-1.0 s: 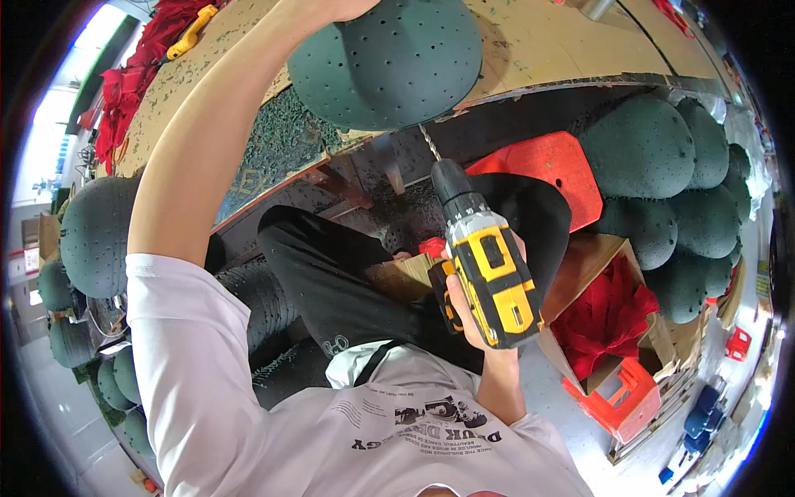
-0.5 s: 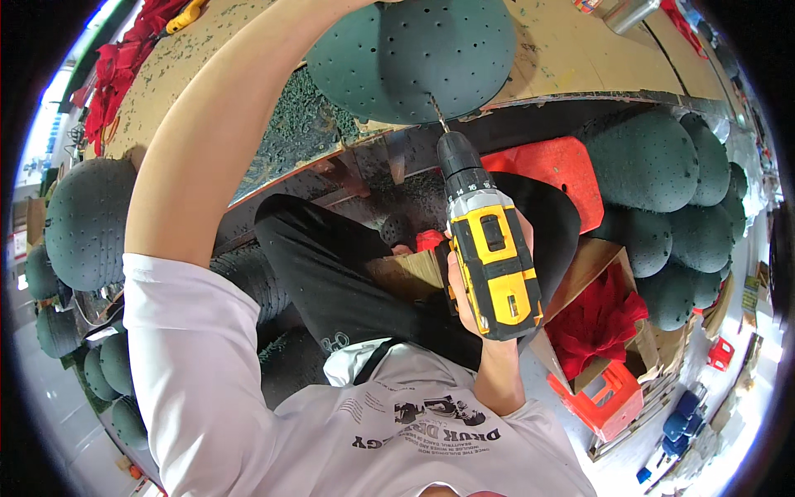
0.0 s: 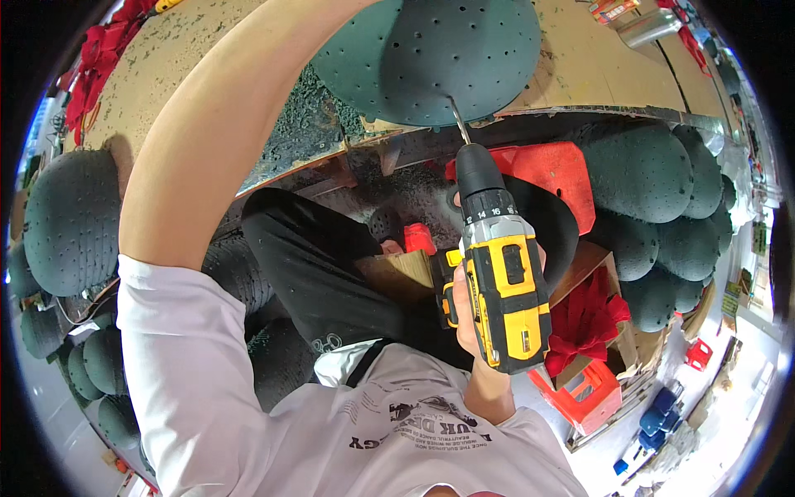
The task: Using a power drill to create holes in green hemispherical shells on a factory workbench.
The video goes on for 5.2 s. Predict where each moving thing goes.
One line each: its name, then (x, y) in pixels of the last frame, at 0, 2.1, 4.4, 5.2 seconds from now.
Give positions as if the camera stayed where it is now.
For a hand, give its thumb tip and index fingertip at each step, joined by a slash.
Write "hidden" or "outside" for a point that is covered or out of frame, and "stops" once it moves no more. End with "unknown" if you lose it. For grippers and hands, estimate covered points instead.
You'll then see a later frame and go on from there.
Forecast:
yellow and black cordless drill: (499, 276) (506, 314) (473, 281) (489, 268)
green perforated hemispherical shell: hidden (435, 42) (441, 56) (444, 59)
right hand: (449, 269)/(513, 229) (466, 310)/(525, 284) (448, 279)/(487, 242) (447, 262)/(497, 227)

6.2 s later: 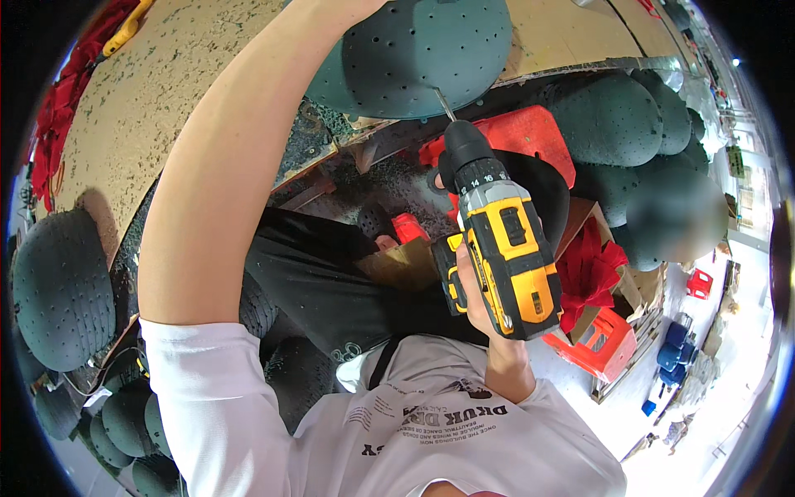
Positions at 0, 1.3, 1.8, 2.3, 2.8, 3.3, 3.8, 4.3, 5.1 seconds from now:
yellow and black cordless drill: (501, 242) (522, 303) (537, 277) (582, 238) (577, 230) (603, 215) (567, 13) stops
green perforated hemispherical shell: (414, 50) (399, 45) (445, 36) (445, 36) (432, 13) (437, 13) (427, 5) outside (465, 303)
left hand: outside outside (383, 5)/(349, 23) (380, 109)/(409, 121) (386, 68)/(385, 44) (394, 67)/(392, 45) (397, 63)/(392, 44) (362, 75)/(353, 37) (425, 340)/(398, 273)
right hand: (464, 257)/(463, 240) (471, 303)/(510, 258) (499, 289)/(515, 263) (570, 236)/(566, 201) (566, 232)/(559, 198) (586, 211)/(579, 178) outside (568, 59)/(594, 47) (470, 193)/(459, 178)

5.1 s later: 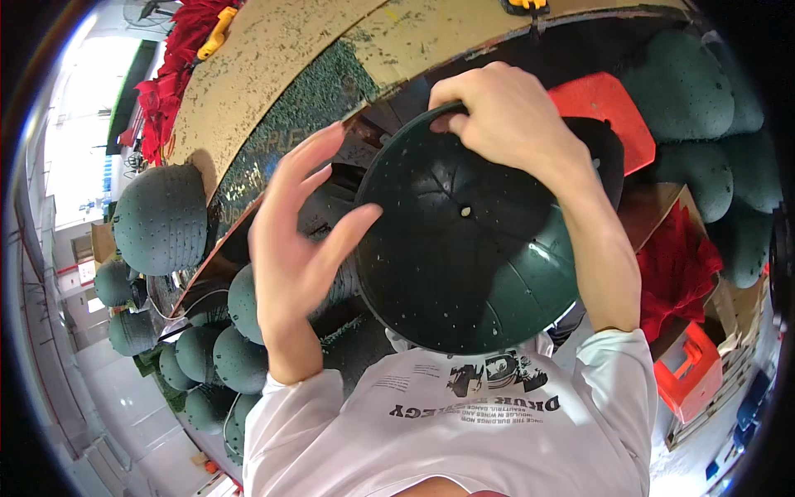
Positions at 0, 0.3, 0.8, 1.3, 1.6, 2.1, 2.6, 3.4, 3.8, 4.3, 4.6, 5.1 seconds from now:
yellow and black cordless drill: (527, 5) hidden hidden hidden hidden hidden hidden (605, 33) (498, 267) (472, 260) stops
green perforated hemispherical shell: (470, 230) (464, 233) (468, 228) (469, 226) (470, 225) (465, 228) (459, 232) (455, 227) (452, 215) (447, 213) stops
left hand: (369, 217)/(341, 153) (396, 182)/(386, 157) (399, 167)/(389, 157) (407, 165)/(389, 156) (404, 164)/(387, 154) (399, 172)/(381, 162) (391, 174)/(374, 171) (380, 184)/(371, 166) (380, 181)/(374, 172) (370, 181)/(365, 178) stops
right hand: (457, 116)/(445, 105) (436, 145)/(431, 137) (448, 199)/(449, 196) (420, 171)/(427, 175) (413, 170)/(419, 175) (409, 176)/(414, 180) (434, 178)/(442, 177) outside (472, 281)/(460, 268) (450, 268)/(437, 262) stops

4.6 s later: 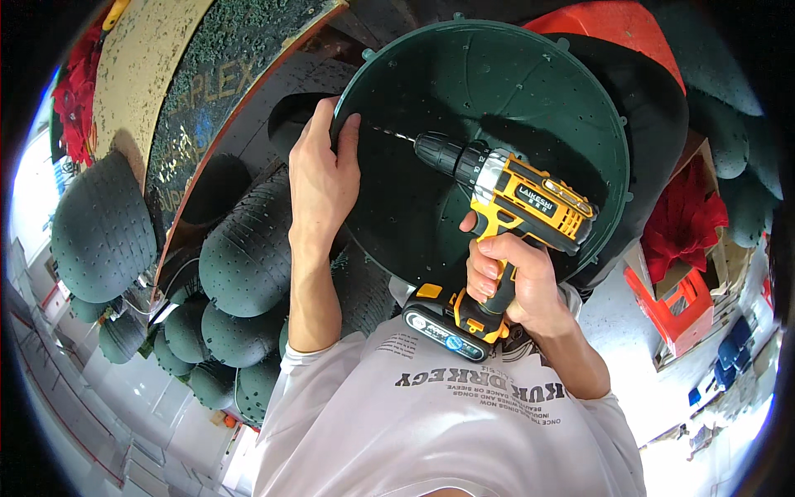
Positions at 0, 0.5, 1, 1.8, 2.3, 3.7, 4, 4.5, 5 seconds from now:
yellow and black cordless drill: (509, 217) (507, 216) (486, 199) (709, 272) (665, 183) (666, 186) (665, 184) (667, 182) hidden
green perforated hemispherical shell: (479, 155) (481, 152) (495, 156) (478, 87) hidden hidden hidden hidden hidden
left hand: (352, 117)/(345, 109) (353, 116)/(345, 109) (366, 128)/(363, 118) (182, 57)/(151, 32) unknown
right hand: (487, 242)/(466, 227) (485, 238)/(463, 227) (456, 225)/(449, 221) (697, 319)/(698, 290) (672, 213)/(667, 180) (673, 210)/(660, 173) stops

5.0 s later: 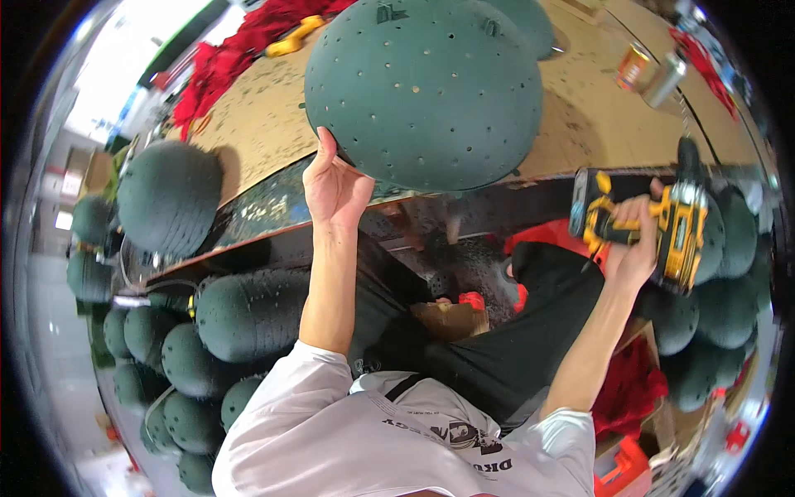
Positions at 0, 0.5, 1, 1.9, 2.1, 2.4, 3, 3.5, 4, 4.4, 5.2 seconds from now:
yellow and black cordless drill: (665, 230) (599, 85) (592, 100) stops
green perforated hemispherical shell: (422, 92) (238, 177) (274, 252) (284, 392) (297, 427) outside outside outside (355, 496) (361, 489) hidden
left hand: (310, 133)/(330, 109) (195, 267)/(200, 235) (253, 353)/(256, 327) (288, 431)/(292, 431) (296, 470)/(306, 470) outside outside outside outside outside (113, 261)/(112, 255)
right hand: (640, 203)/(647, 181) (570, 80)/(576, 82) (452, 240)/(408, 239) (289, 345)/(289, 352) (302, 384)/(304, 388) (324, 382)/(325, 382) (335, 368)/(339, 369) (335, 368)/(340, 369) (339, 368)/(342, 369) (335, 376)/(339, 376) (445, 282)/(447, 287)

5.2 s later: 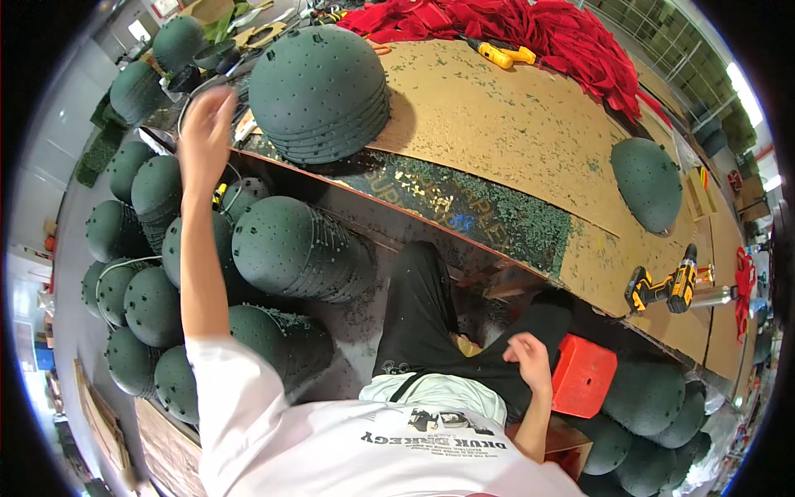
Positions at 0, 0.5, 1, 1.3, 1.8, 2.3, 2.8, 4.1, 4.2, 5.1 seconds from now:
yellow and black cordless drill: (668, 287) (668, 287) (668, 287) (668, 287) (670, 312) (555, 371) (548, 358) (553, 334) (551, 337) (606, 355)
green perforated hemispherical shell: (314, 81) (322, 82) (338, 21) (544, 133) (588, 221) (581, 217) stops
left hand: (230, 105)/(229, 97) (297, 27)/(286, 32) outside (555, 37)/(535, 26) (626, 176)/(615, 166) (613, 183)/(605, 172) (614, 185)/(609, 170) stops
right hand: (512, 341)/(508, 344) (542, 394)/(536, 393) (556, 400)/(551, 399) (641, 317)/(653, 316) (658, 294)/(662, 288) (527, 370)/(537, 362) (525, 357)/(540, 347) (525, 338)/(547, 330) (519, 341)/(544, 331) (577, 363)/(582, 352)

